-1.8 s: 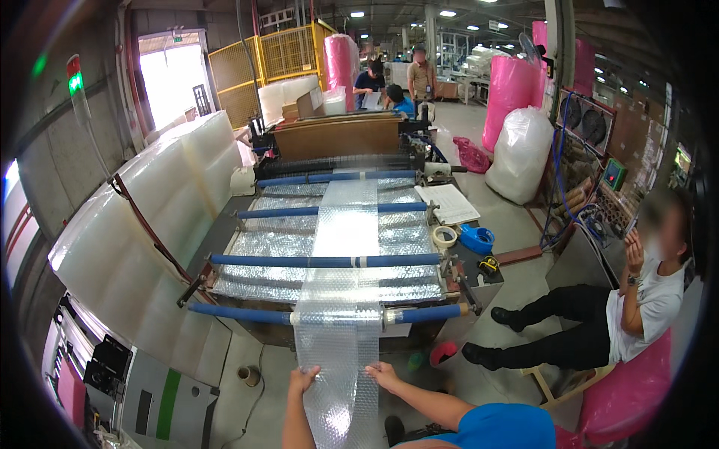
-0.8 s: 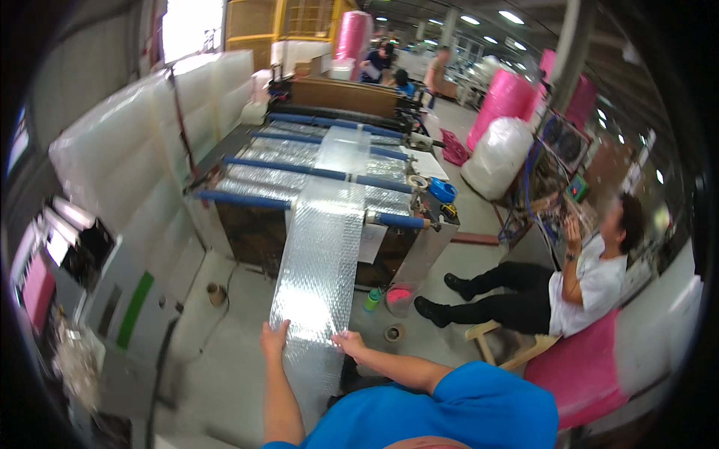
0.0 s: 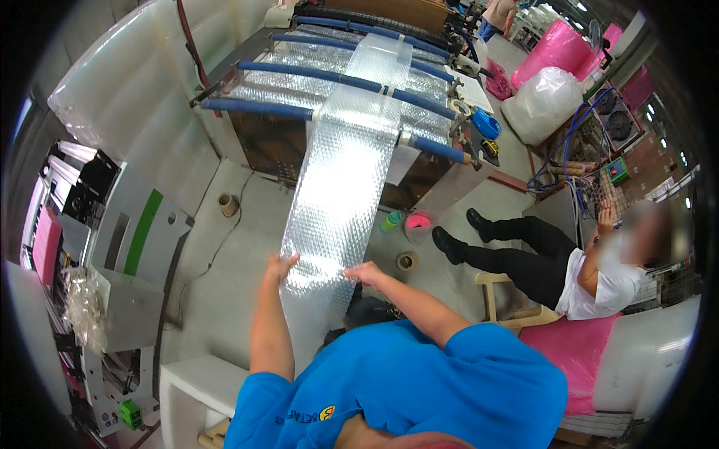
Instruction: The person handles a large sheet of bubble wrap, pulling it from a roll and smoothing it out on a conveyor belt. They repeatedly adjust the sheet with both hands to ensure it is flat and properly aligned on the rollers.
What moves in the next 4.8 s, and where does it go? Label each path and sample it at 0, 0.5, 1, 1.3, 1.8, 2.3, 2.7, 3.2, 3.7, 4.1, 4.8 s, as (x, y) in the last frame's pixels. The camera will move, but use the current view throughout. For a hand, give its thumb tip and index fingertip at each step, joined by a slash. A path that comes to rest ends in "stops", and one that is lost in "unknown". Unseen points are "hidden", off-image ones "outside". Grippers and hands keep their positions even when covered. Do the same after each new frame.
long clear bubble wrap sheet: (340, 185) (340, 171) (338, 169) (343, 156) (344, 165) (337, 193) (330, 208) (336, 173) (332, 164) (333, 156) (336, 172)
left hand: (299, 257)/(285, 256) (295, 262)/(285, 264) (301, 230)/(291, 234) (313, 187)/(301, 187) (305, 222)/(290, 222) (282, 258)/(264, 251) (274, 253)/(264, 249) (273, 258)/(266, 255) (281, 264)/(267, 263) (302, 216)/(289, 216) (295, 247)/(281, 253)
right hand: (346, 272)/(348, 274) (340, 278)/(345, 276) (351, 240)/(354, 243) (361, 201)/(361, 204) (360, 221)/(358, 223) (346, 255)/(344, 257) (350, 253)/(346, 256) (340, 257)/(337, 262) (336, 266)/(336, 271) (352, 218)/(350, 223) (339, 249)/(338, 251)

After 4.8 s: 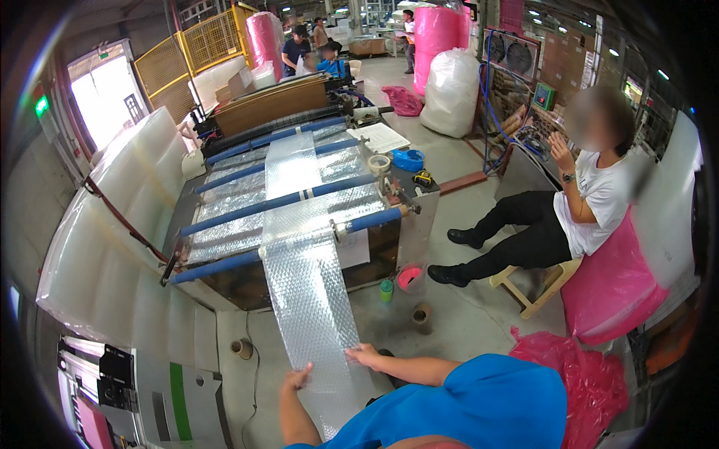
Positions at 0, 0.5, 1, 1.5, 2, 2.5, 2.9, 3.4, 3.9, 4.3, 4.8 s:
long clear bubble wrap sheet: (308, 286) (316, 312) (315, 319) (314, 300) (311, 284) (308, 270) (306, 277) (308, 304) (309, 301) (306, 287) (302, 274)
left hand: (311, 364)/(303, 373) (307, 389)/(295, 388) (302, 390)/(295, 390) (311, 387)/(308, 392) (316, 375)/(311, 380) (296, 321)/(288, 327) (312, 350)/(299, 352) (292, 359)/(282, 362) (292, 359)/(282, 361) (299, 358)/(288, 362) (306, 361)/(299, 367)
right hand: (347, 348)/(348, 349) (357, 358)/(357, 359) (357, 361)/(359, 366) (346, 331)/(347, 333) (345, 320)/(346, 322) (331, 260)/(330, 267) (344, 316)/(344, 323) (346, 336)/(346, 343) (347, 335)/(350, 342) (349, 338)/(355, 342) (354, 344)/(361, 345)

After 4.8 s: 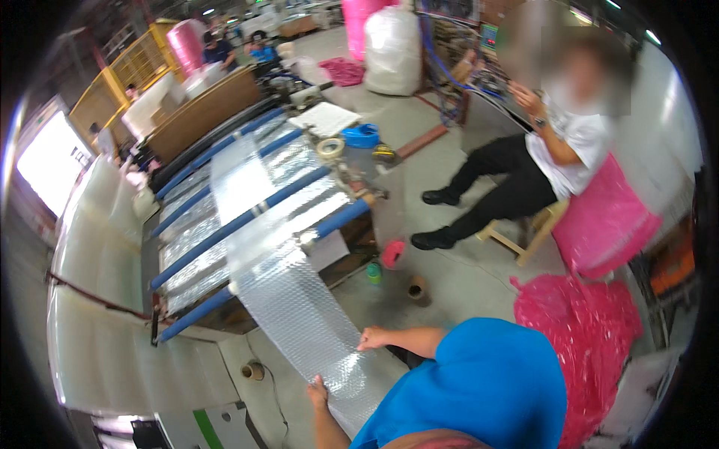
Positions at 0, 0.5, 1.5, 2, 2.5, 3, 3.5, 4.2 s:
long clear bubble wrap sheet: (283, 290) (286, 284) (302, 327) (306, 344) (308, 334) (301, 309) (281, 291) (286, 282)
left hand: (317, 375)/(312, 381) (286, 328)/(280, 335) (312, 382)/(297, 386) (293, 387)/(288, 387) (305, 382)/(299, 385) (310, 379)/(304, 380) (276, 331)/(270, 334) (295, 332)/(289, 337)
right hand: (358, 348)/(365, 345) (330, 298)/(332, 299) (362, 355)/(366, 360) (357, 354)/(358, 351) (477, 407)/(595, 334) (403, 406)/(526, 388) (488, 233)/(447, 217) (389, 205)/(356, 249)

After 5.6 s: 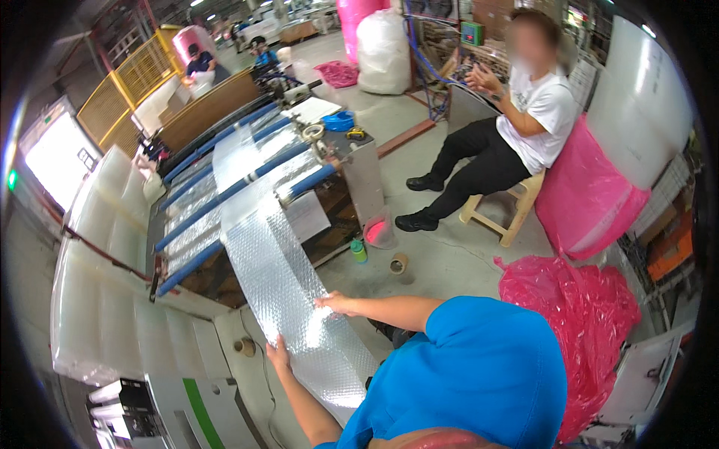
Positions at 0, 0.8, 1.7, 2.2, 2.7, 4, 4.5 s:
long clear bubble wrap sheet: (272, 264) (262, 249) (270, 248) (272, 264) (274, 268) (267, 241) (262, 237)
left hand: (280, 335)/(272, 338) (269, 300)/(265, 301) (288, 312)/(284, 319) (270, 329)/(266, 335) (267, 328)/(265, 334) (250, 271)/(254, 280) (266, 290)/(269, 297)
right hand: (316, 300)/(318, 307) (302, 266)/(302, 269) (299, 254)/(299, 259) (313, 291)/(318, 300) (315, 287)/(320, 297) (293, 235)/(293, 241) (290, 238)/(290, 247)

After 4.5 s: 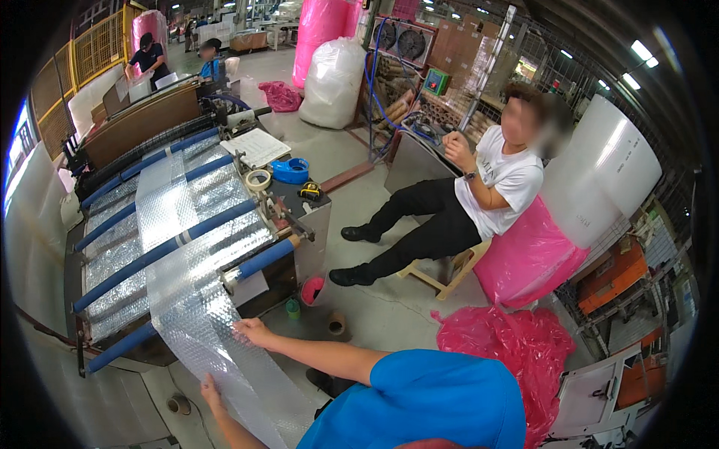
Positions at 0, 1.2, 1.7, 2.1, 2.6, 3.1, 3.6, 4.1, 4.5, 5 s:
long clear bubble wrap sheet: (197, 314) (228, 368) (223, 346) (214, 320) (207, 321) (222, 344) (231, 391) (229, 367) (225, 347) (211, 326)
left hand: (208, 373)/(211, 379) (244, 431)/(237, 431) (273, 423)/(249, 422) (249, 387)/(224, 394) (218, 360)/(204, 358) (262, 419)/(244, 423) (252, 441)/(227, 440) (266, 421)/(236, 427) (269, 417)/(235, 422) (258, 397)/(231, 404)
right hand: (234, 324)/(234, 332) (291, 396)/(293, 400) (297, 395)/(301, 396) (273, 358)/(276, 362) (241, 317)/(244, 322) (285, 387)/(289, 389) (284, 399)/(289, 405) (287, 395)/(289, 396) (288, 392)/(293, 394) (279, 375)/(283, 373)

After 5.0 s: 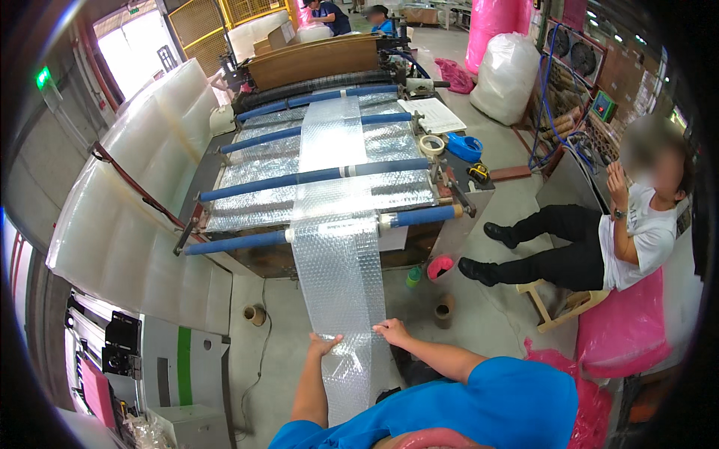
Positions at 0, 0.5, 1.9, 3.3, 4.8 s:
long clear bubble wrap sheet: (337, 258) (337, 243) (338, 321) (324, 246) (339, 311)
left hand: (343, 338)/(313, 332) (330, 281)/(307, 279) (305, 377)/(294, 377) (311, 299)/(309, 305) (317, 356)/(293, 350)
right hand: (376, 328)/(379, 328) (369, 267)/(370, 270) (378, 368)/(379, 373) (367, 301)/(370, 302) (377, 350)/(376, 358)

